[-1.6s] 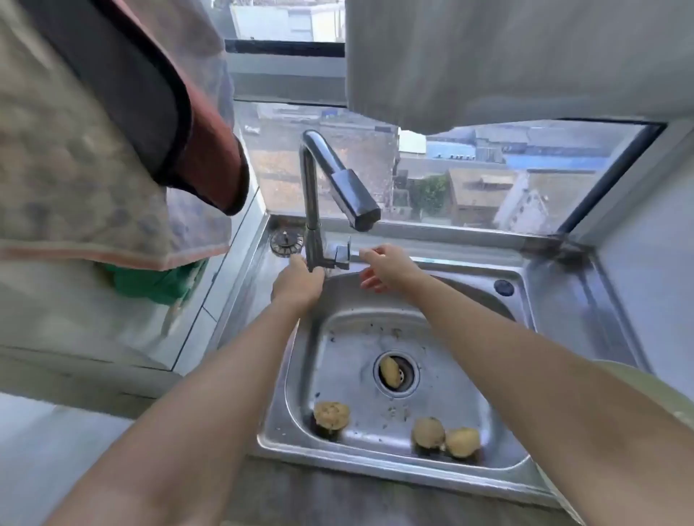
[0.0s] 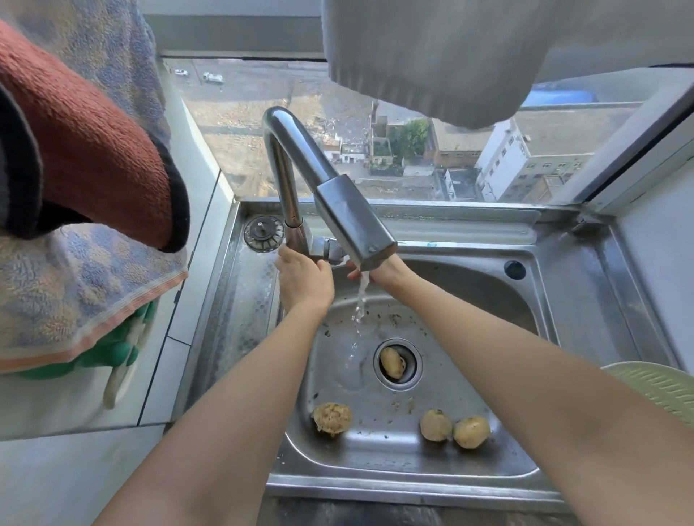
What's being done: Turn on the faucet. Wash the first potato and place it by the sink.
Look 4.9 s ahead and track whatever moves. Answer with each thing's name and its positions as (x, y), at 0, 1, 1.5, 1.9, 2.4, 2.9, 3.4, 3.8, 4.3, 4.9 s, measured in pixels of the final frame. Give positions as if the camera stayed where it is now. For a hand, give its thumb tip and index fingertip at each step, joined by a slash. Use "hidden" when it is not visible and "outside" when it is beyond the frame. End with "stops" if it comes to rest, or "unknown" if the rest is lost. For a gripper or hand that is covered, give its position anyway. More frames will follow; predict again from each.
smooth oval yellow potato: (393, 362) (386, 353) (348, 331) (347, 337) (356, 322) (363, 328) (356, 311) (357, 315) (359, 319) (350, 322)
left hand: (319, 259)/(290, 252) (350, 346)/(357, 350) (311, 317)/(340, 326) (337, 310)/(358, 323) (334, 319)/(357, 336) (340, 319)/(357, 324) (330, 316)/(349, 323) (340, 306)/(366, 326) (365, 311)/(359, 311) (361, 327)/(341, 317)
right hand: (355, 245)/(342, 258) (381, 349)/(386, 339) (333, 319)/(335, 326) (341, 312)/(340, 338) (341, 316)/(352, 321) (360, 308)/(351, 311) (335, 306)/(336, 297) (344, 296)/(344, 295) (361, 299)/(358, 301) (350, 320)/(343, 302)

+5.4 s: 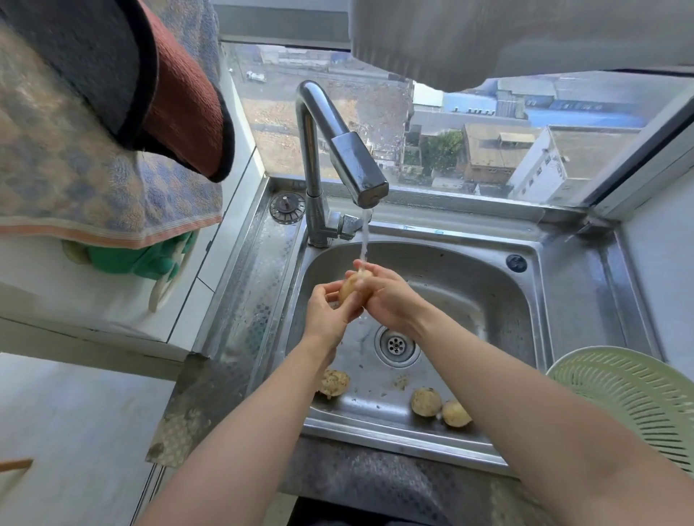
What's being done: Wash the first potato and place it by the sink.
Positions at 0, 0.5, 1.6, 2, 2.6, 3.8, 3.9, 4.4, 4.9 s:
smooth oval yellow potato: (352, 286) (351, 286) (356, 292) (356, 290) (365, 278) (366, 286) (364, 283) (365, 284) (364, 276)
left hand: (364, 288)/(346, 285) (365, 281)/(348, 280) (374, 305)/(359, 284) (376, 291)/(365, 286) (351, 263)/(363, 289) (353, 276)/(362, 280) (352, 274)/(359, 274) (353, 278)/(358, 276) (351, 270)/(369, 302)
right hand: (355, 289)/(351, 268) (352, 274)/(355, 273) (354, 271)/(353, 264) (354, 266)/(351, 270) (377, 259)/(353, 267) (364, 262)/(357, 266) (369, 259)/(357, 259) (367, 264)/(360, 260) (353, 259)/(352, 274)

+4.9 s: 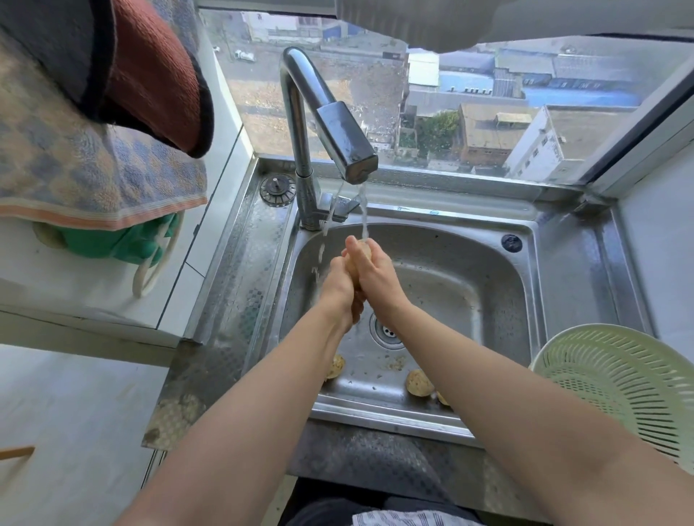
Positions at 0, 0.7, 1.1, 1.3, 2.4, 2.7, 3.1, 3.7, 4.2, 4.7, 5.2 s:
left hand: (343, 253)/(362, 284) (357, 240)/(371, 269) (339, 265)/(361, 270) (334, 274)/(353, 284) (357, 237)/(379, 241) (362, 239)/(368, 250) (346, 236)/(352, 248) (336, 252)/(360, 265) (328, 261)/(355, 277) (341, 267)/(358, 274) (329, 246)/(355, 278)
right hand: (345, 241)/(344, 256) (363, 233)/(348, 248) (364, 242)/(354, 253) (360, 241)/(344, 245) (368, 247)/(353, 267) (376, 243)/(361, 267) (364, 234)/(356, 262) (344, 243)/(344, 236) (347, 233)/(341, 247) (351, 223)/(341, 247) (355, 252)/(341, 244)

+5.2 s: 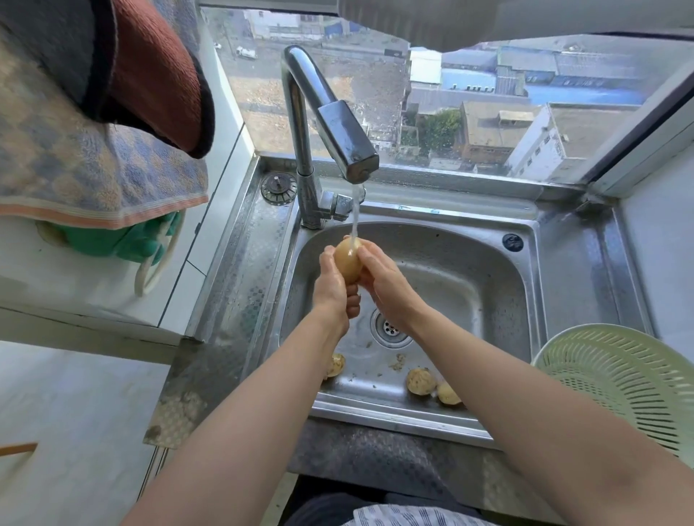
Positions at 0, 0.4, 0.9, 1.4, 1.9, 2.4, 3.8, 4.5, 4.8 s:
smooth oval yellow potato: (348, 259) (354, 260) (342, 269) (335, 265) (375, 253) (348, 274) (358, 268) (367, 269) (343, 261)
left hand: (330, 245)/(356, 277) (349, 245)/(369, 269) (335, 260)/(357, 251) (319, 257)/(348, 267) (370, 236)/(391, 247) (326, 262)/(352, 263) (349, 261)/(374, 256) (364, 251)/(383, 254) (328, 236)/(356, 243)
right hand: (355, 250)/(342, 243) (358, 243)/(344, 242) (341, 258)/(331, 247) (319, 267)/(320, 255) (382, 223)/(364, 233) (342, 249)/(337, 261) (370, 255)/(351, 261) (376, 251)/(359, 262) (338, 237)/(343, 259)

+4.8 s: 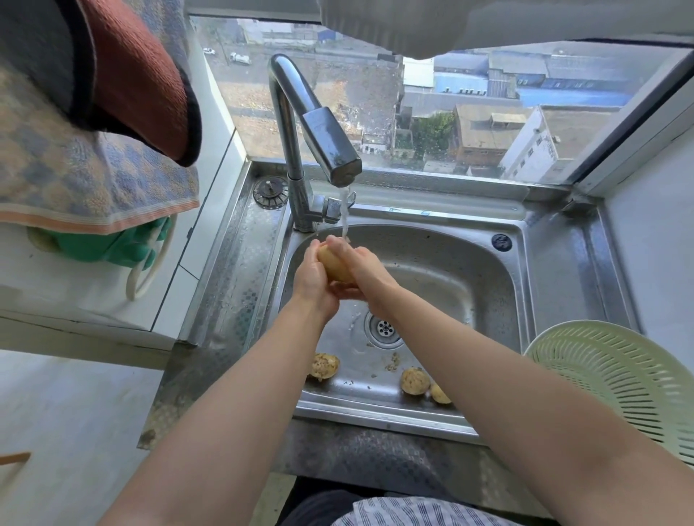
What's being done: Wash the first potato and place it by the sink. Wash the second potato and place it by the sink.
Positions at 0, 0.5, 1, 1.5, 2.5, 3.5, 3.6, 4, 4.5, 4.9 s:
smooth oval yellow potato: (335, 264) (368, 254) (326, 260) (337, 269) (229, 331) stops
dirt-speckled potato: (323, 367) (323, 367) (323, 367) (323, 367) (323, 367) (327, 339) (333, 315) (346, 285) (342, 273) (349, 281)
left hand: (318, 239)/(346, 245) (346, 210)/(373, 216) (313, 238)/(352, 269) (330, 257)/(348, 272) (238, 334)/(213, 331) (316, 308)/(325, 312) (319, 299)/(326, 303) (339, 265)/(336, 271) (324, 247)/(337, 252) (334, 252)/(345, 258)
right hand: (328, 240)/(334, 261) (383, 232)/(368, 249) (320, 257)/(315, 250) (333, 252)/(334, 250) (301, 324)/(292, 329) (318, 341)/(324, 340) (333, 308)/(330, 320) (342, 259)/(342, 285) (339, 253)/(334, 264) (337, 258)/(329, 265)

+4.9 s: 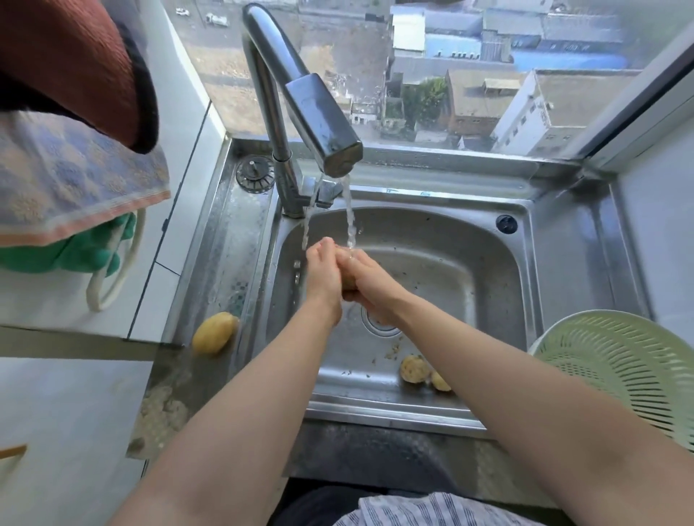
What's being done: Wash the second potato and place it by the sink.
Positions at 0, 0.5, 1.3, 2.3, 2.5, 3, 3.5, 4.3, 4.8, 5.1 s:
dirt-speckled potato: (346, 273) (333, 264) (343, 266) (336, 263) (333, 264) (355, 265) (340, 268) (350, 270) (344, 263) (350, 266)
left hand: (328, 241)/(341, 247) (337, 247)/(346, 249) (325, 247)/(342, 253) (342, 249)/(342, 253) (302, 244)/(326, 257) (343, 241)/(359, 250) (312, 239)/(340, 243) (324, 248)/(350, 254) (313, 246)/(336, 253) (335, 246)/(346, 265)
right hand: (332, 248)/(323, 256) (335, 258)/(327, 253) (347, 266)/(341, 250) (355, 239)/(340, 246) (324, 268)/(327, 247) (361, 239)/(353, 254) (340, 245)/(337, 262) (372, 243)/(357, 267) (333, 263)/(337, 256) (364, 239)/(350, 264)

